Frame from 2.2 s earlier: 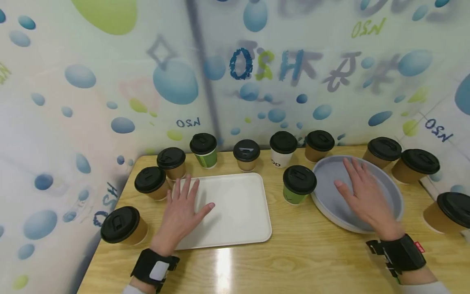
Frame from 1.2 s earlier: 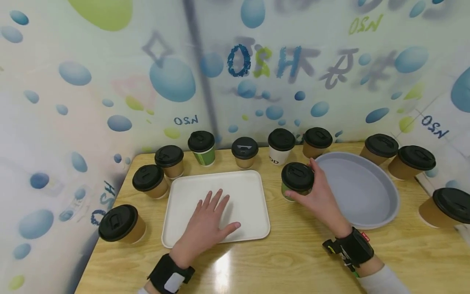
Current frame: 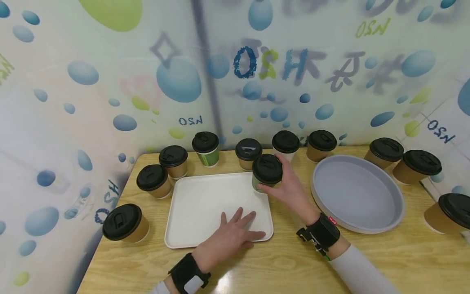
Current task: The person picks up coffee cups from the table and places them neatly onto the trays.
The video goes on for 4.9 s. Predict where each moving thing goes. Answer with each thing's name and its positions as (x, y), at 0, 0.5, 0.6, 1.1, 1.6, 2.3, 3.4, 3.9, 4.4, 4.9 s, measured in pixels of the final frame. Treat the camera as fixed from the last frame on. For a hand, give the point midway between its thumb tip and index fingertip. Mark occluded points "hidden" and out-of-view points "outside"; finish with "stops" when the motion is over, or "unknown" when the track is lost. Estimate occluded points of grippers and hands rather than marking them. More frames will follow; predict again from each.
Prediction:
green paper cup with black lid: (267, 172) (254, 173) (254, 173) (259, 174) stops
green paper cup with black lid: (206, 149) (206, 149) (206, 149) (206, 149) (206, 149) (206, 149) (207, 148) (210, 150) (219, 163) (228, 173)
left hand: (254, 240) (253, 239) (254, 239) (256, 241) (261, 236) (198, 156) (202, 149) (208, 151) (216, 164) (224, 174)
right hand: (264, 170) (251, 171) (251, 170) (266, 179) (274, 206) stops

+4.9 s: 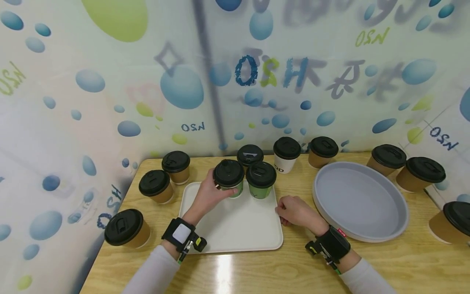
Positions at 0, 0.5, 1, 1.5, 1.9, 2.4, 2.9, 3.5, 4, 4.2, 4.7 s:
brown paper cup with black lid: (128, 229) (128, 229) (128, 229) (128, 229) (128, 229) (128, 229) (128, 229) (129, 228) (135, 224) (135, 222) (133, 220)
left hand: (225, 179) (226, 181) (226, 181) (225, 182) (217, 181) (183, 180) (149, 188) (125, 213) (133, 219) (134, 216) (132, 213)

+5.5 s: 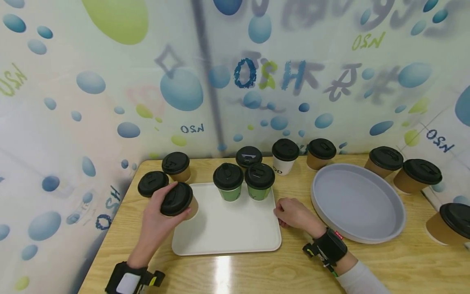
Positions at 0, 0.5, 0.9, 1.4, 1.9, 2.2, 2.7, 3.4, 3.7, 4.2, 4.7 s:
brown paper cup with black lid: (179, 202) (192, 192) (195, 191) stops
left hand: (179, 197) (188, 186) (192, 185) (193, 184) (191, 181) (186, 185) (172, 194) (145, 191) (141, 187) (144, 185) (148, 187)

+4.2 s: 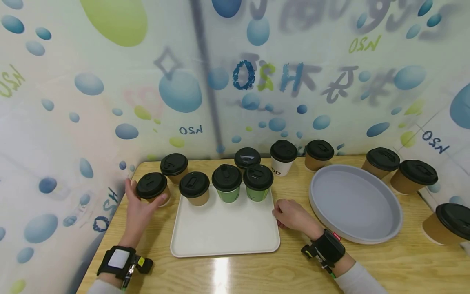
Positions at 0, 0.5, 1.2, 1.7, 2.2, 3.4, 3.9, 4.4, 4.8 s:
brown paper cup with black lid: (154, 189) (154, 189) (144, 190) (142, 194) (147, 193) (225, 207) (247, 211) (260, 219) (262, 218)
left hand: (142, 186) (146, 188) (138, 188) (137, 191) (144, 193) (223, 207) (244, 211) (254, 219) (258, 219)

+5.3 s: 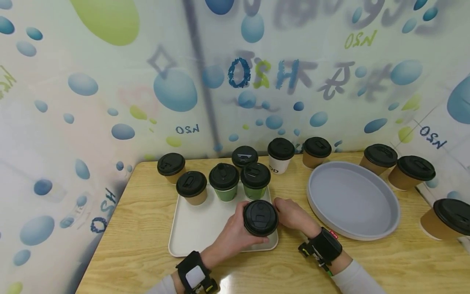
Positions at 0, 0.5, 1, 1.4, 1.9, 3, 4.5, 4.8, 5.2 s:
left hand: (257, 221) (256, 222) (240, 218) (220, 208) (191, 185) (150, 165) (164, 165) (166, 164) (160, 162)

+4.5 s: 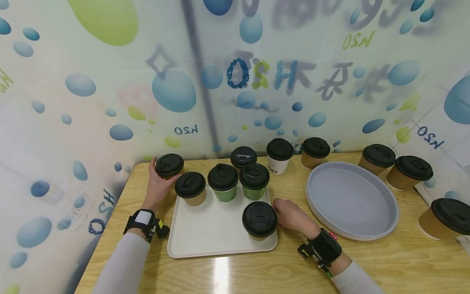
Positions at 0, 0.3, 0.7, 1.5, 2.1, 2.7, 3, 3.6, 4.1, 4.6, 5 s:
brown paper cup with black lid: (170, 169) (170, 169) (164, 166) (158, 160) (163, 163) (179, 181) (190, 191) (213, 212) (219, 215) (222, 218) (223, 218)
left hand: (163, 165) (164, 165) (159, 163) (155, 156) (159, 160) (176, 179) (187, 189) (209, 208) (216, 213) (219, 216) (221, 216)

